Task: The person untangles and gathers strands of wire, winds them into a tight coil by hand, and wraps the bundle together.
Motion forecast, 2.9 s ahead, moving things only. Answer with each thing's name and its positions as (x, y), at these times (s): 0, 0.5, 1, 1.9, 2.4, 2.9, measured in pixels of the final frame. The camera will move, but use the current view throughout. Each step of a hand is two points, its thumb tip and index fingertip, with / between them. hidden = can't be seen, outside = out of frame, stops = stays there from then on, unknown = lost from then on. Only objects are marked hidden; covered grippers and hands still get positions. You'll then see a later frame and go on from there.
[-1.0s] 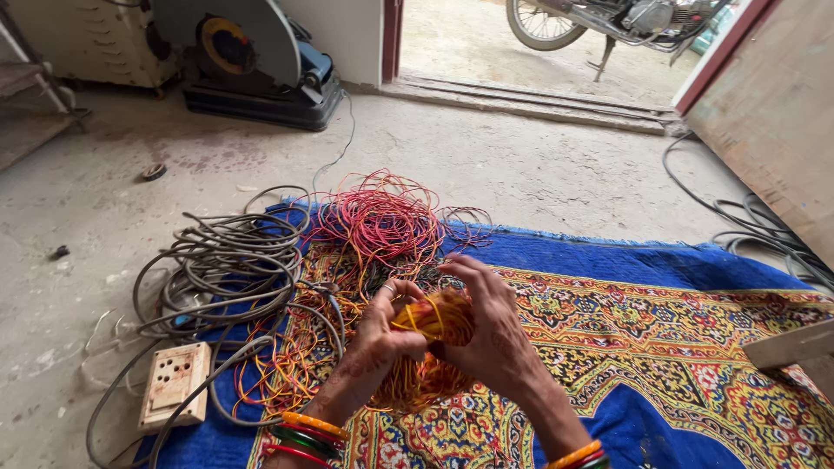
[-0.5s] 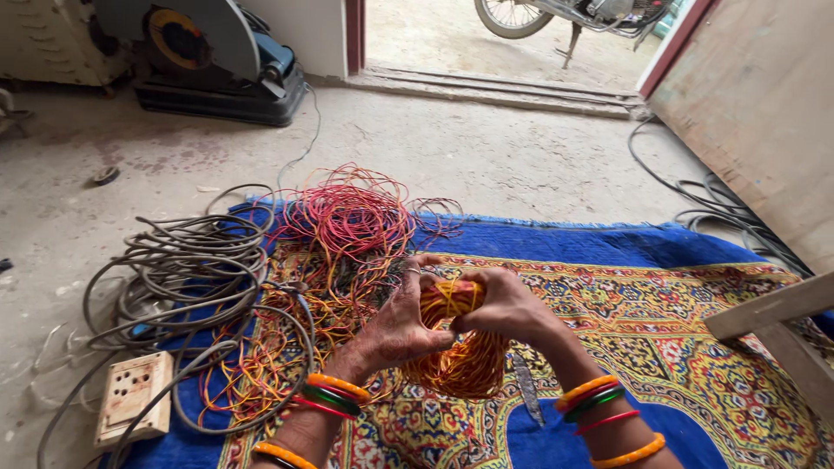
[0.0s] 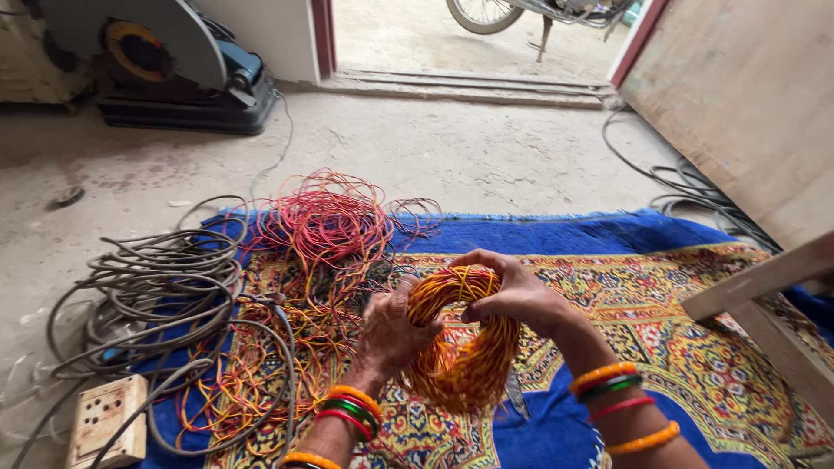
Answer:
orange and yellow wire coil: (460, 337) (579, 270) (547, 326) (583, 355) (549, 380) (552, 377)
left hand: (446, 320)/(426, 287) (449, 344)/(436, 310) (497, 376)/(505, 347) (550, 442)/(563, 393) (572, 445)/(572, 424) (550, 414)/(536, 378)
right hand: (467, 316)/(450, 270) (581, 264)/(579, 232) (503, 377)/(515, 333) (588, 380)/(630, 383) (573, 399)/(595, 370) (578, 401)/(612, 361)

